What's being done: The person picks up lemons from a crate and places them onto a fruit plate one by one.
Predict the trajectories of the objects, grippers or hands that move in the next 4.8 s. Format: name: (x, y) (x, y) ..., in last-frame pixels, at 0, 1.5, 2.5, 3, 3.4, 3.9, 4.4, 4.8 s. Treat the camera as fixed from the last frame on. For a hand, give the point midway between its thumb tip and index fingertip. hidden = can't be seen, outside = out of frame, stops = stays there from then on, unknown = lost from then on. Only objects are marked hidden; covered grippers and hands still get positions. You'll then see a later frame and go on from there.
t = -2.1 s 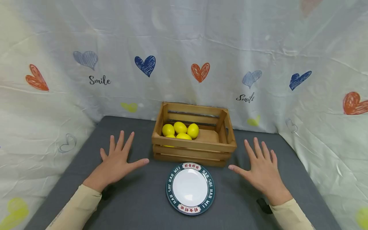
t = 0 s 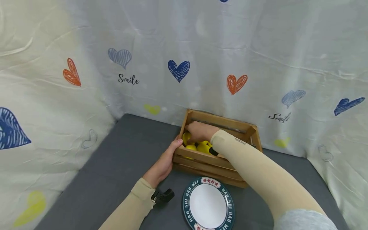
yellow lemon: (187, 137) (206, 131) (230, 172) (212, 188) (207, 190) (204, 190) (210, 186) (210, 186)
right hand: (184, 137) (201, 135) (223, 173) (207, 189) (202, 191) (200, 191) (204, 184) (213, 150)

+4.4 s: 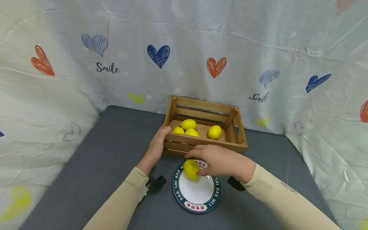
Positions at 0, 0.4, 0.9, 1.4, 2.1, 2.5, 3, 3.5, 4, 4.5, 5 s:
yellow lemon: (214, 132) (214, 132) (214, 132) (210, 132) (208, 132) (208, 132) (204, 125) (209, 128) (221, 133) (209, 154) (192, 170)
right hand: (190, 167) (197, 133) (201, 128) (206, 129) (208, 135) (208, 136) (203, 129) (205, 132) (215, 136) (205, 157) (189, 173)

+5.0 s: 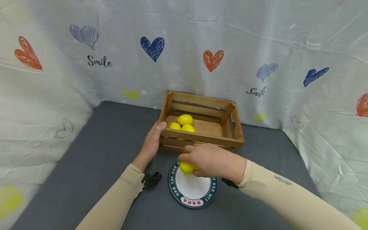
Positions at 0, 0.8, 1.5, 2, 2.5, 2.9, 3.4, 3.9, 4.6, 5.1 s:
yellow lemon: (187, 167) (182, 169) (181, 171) stops
yellow lemon: (185, 119) (185, 119) (185, 119) (185, 119) (185, 119) (185, 119) (181, 121) (181, 122) (190, 117) (201, 123)
right hand: (185, 170) (179, 172) (179, 173) (179, 159) (182, 123) (181, 117) (179, 121) (178, 124) (186, 120) (197, 126)

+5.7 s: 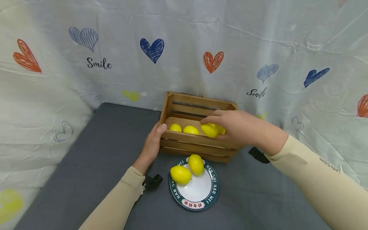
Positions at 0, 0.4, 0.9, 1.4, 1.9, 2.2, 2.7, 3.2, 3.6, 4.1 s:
yellow lemon: (212, 130) (207, 157) (192, 194) (189, 200) (190, 200) (190, 197) stops
right hand: (208, 133) (202, 161) (190, 197) (188, 204) (188, 203) (188, 198) (185, 152) (186, 123) (186, 125) (183, 133)

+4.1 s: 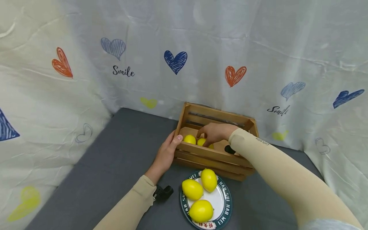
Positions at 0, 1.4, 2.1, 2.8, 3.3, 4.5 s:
yellow lemon: (204, 143) (226, 135) (242, 156) (226, 197) (223, 202) (223, 204)
right hand: (198, 143) (220, 137) (233, 158) (220, 199) (217, 204) (219, 190)

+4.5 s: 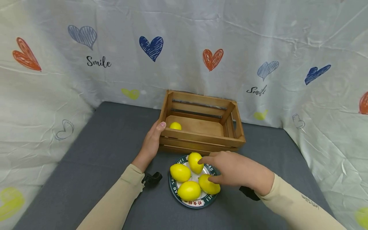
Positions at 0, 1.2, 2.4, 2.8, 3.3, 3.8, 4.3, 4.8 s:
yellow lemon: (175, 127) (175, 127) (172, 128) (174, 126) (191, 121) (217, 125) (230, 147) (221, 168)
right hand: (203, 173) (178, 120) (171, 129) (172, 128) (187, 125) (212, 130) (225, 150) (216, 171)

